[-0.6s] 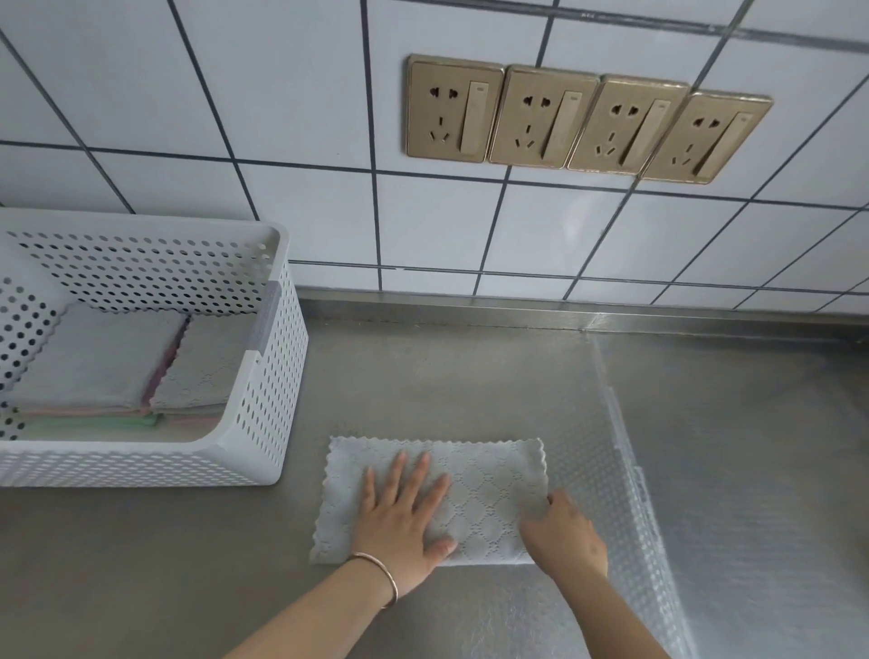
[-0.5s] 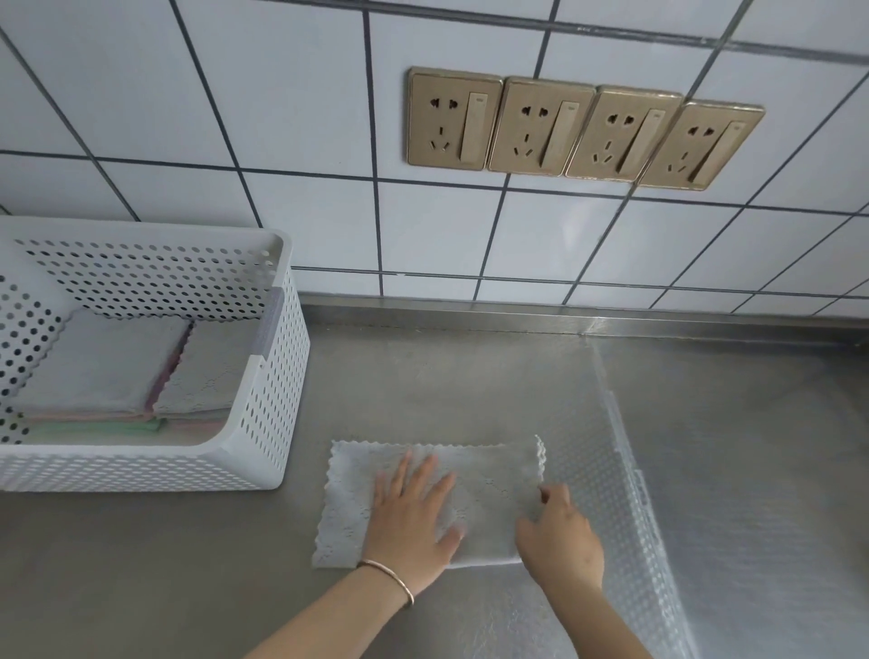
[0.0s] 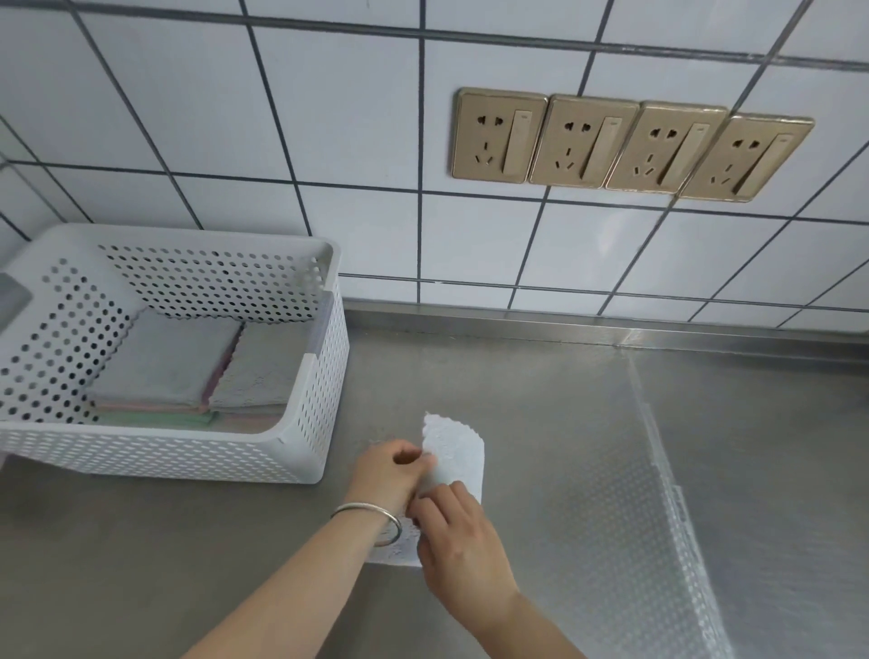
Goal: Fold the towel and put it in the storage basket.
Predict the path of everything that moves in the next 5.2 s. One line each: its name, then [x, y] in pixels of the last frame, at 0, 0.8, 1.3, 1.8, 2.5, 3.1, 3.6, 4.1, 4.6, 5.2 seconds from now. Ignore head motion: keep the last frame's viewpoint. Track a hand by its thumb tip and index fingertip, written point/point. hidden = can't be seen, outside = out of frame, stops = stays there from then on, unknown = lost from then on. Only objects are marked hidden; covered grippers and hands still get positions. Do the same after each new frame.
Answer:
light gray scalloped towel: [437, 482] [417, 501] [422, 506] [421, 505] [476, 454] [164, 253] [265, 352] [284, 363] [292, 367] [266, 358]
left hand: [432, 453]/[430, 456] [367, 476]/[365, 469] [420, 509]/[411, 463] [373, 510]/[356, 519] [382, 457]/[386, 429] [85, 256]/[94, 259] [211, 347]/[224, 350] [233, 346]/[245, 334] [225, 361]/[232, 324] [229, 377]/[250, 319]
right hand: [435, 531]/[416, 516] [425, 551]/[423, 508] [430, 498]/[446, 467] [470, 513]/[470, 505] [529, 450]/[561, 495] [230, 250]/[241, 236] [303, 328]/[312, 324] [322, 354]/[336, 346] [310, 353]/[322, 356] [259, 363]/[279, 312]

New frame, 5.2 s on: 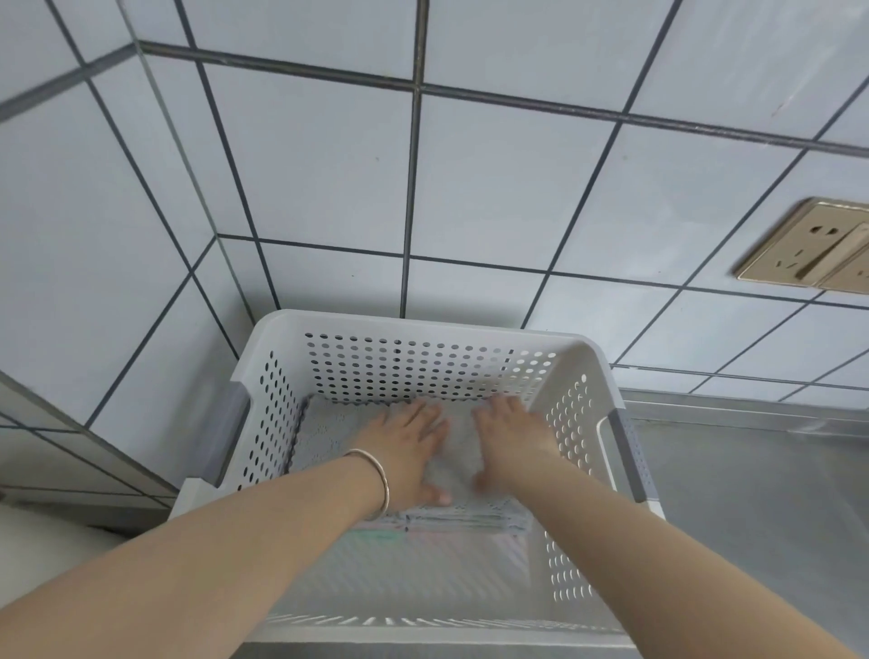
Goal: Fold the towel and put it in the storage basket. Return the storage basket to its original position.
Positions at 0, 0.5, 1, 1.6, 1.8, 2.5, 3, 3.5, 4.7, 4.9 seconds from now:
light gray scalloped towel: [475, 458] [475, 458] [475, 458] [475, 458] [475, 458] [597, 527] outside hidden hidden hidden
white perforated storage basket: [424, 478] [424, 478] [424, 478] [424, 478] [424, 482] [555, 571] hidden hidden hidden hidden
left hand: [449, 489]/[450, 411] [456, 492]/[452, 428] [345, 511]/[348, 417] [259, 420]/[241, 370] [265, 461]/[220, 393] [331, 507]/[353, 504] outside unknown
right hand: [477, 470]/[482, 403] [462, 512]/[465, 419] [374, 502]/[378, 414] [607, 423]/[627, 372] [629, 464]/[646, 431] outside unknown

